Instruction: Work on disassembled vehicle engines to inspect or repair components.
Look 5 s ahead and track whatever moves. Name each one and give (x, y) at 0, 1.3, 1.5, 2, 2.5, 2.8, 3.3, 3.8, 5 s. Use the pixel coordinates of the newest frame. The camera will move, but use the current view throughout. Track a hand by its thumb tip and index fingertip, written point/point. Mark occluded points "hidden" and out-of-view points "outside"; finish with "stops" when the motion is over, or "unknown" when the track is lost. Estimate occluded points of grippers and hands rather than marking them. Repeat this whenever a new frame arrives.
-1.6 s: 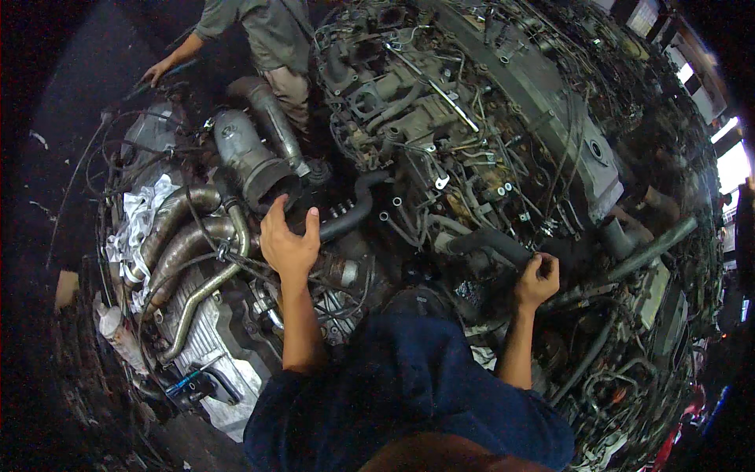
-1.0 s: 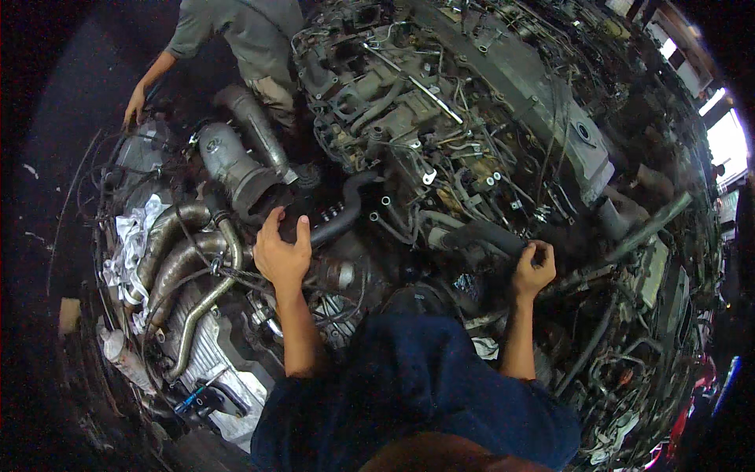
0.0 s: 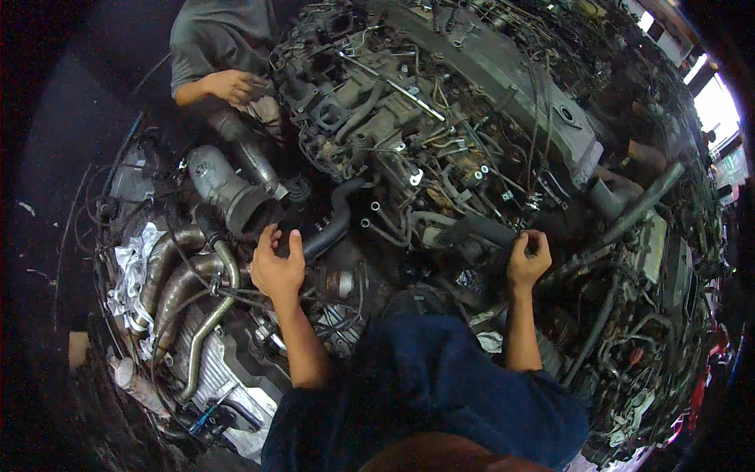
left hand: (295, 232)/(273, 226) (296, 234)/(276, 227) (295, 232)/(276, 226) (298, 235)/(278, 229) (296, 245)/(285, 255) (290, 249)/(280, 270) (282, 263)/(278, 275) (284, 255)/(281, 261) (276, 240)/(274, 250)
right hand: (523, 235)/(525, 233) (523, 235)/(525, 234) (522, 235)/(526, 234) (521, 239)/(523, 236) (521, 235)/(522, 232) (531, 227)/(529, 226) (515, 179)/(518, 186) (516, 174)/(517, 184) (512, 189)/(511, 196)

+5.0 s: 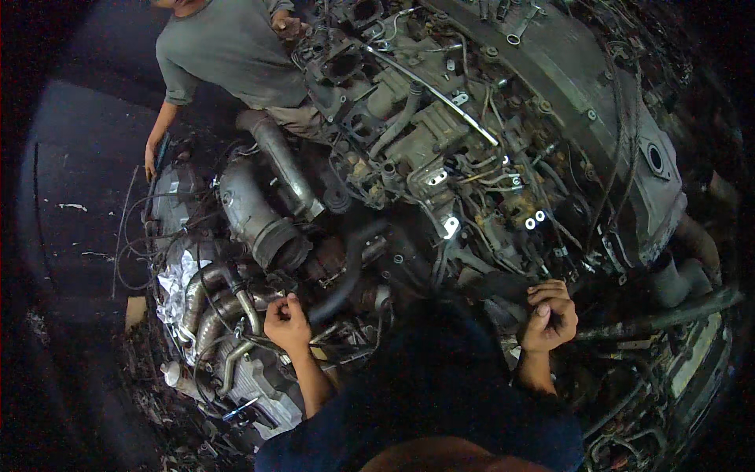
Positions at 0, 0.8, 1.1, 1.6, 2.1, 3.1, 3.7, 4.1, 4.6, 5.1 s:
left hand: (290, 294)/(291, 300) (290, 294)/(291, 302) (290, 292)/(289, 300) (290, 291)/(289, 298) (288, 291)/(287, 298) (289, 290)/(287, 298) (289, 291)/(288, 299) (287, 291)/(286, 298) (330, 257)/(294, 239) (350, 279)/(331, 248)
right hand: (542, 301)/(540, 304) (543, 291)/(541, 295) (543, 291)/(541, 296) (539, 300)/(541, 306) (539, 302)/(539, 308) (541, 303)/(540, 307) (541, 301)/(539, 306) (539, 300)/(536, 306) (537, 297)/(537, 302) (555, 317)/(552, 320)

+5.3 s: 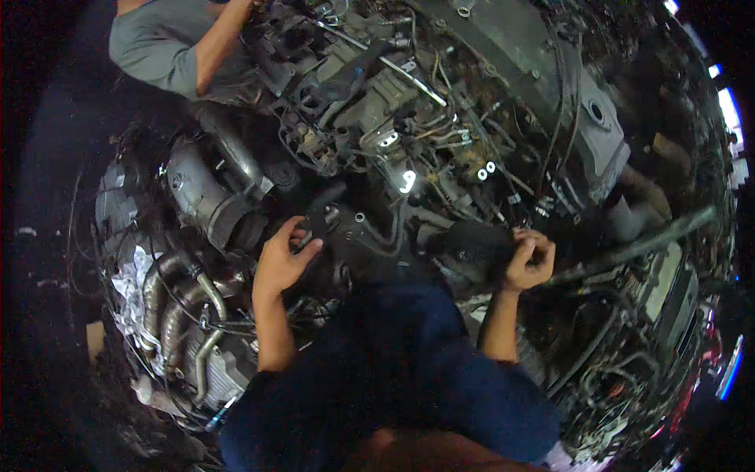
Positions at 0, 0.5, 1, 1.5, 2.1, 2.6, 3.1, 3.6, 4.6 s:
left hand: (318, 244)/(301, 219) (271, 247)/(262, 241) (273, 256)/(261, 278) (257, 258)/(252, 275) (260, 261)/(258, 274) (257, 263)/(257, 276) stops
right hand: (531, 238)/(527, 242) (518, 254)/(519, 253) (516, 264)/(518, 260) (507, 255)/(512, 256) (501, 255)/(502, 255) (521, 224)/(517, 228) (523, 203)/(517, 210) (523, 203)/(518, 209) (528, 208)/(524, 213)

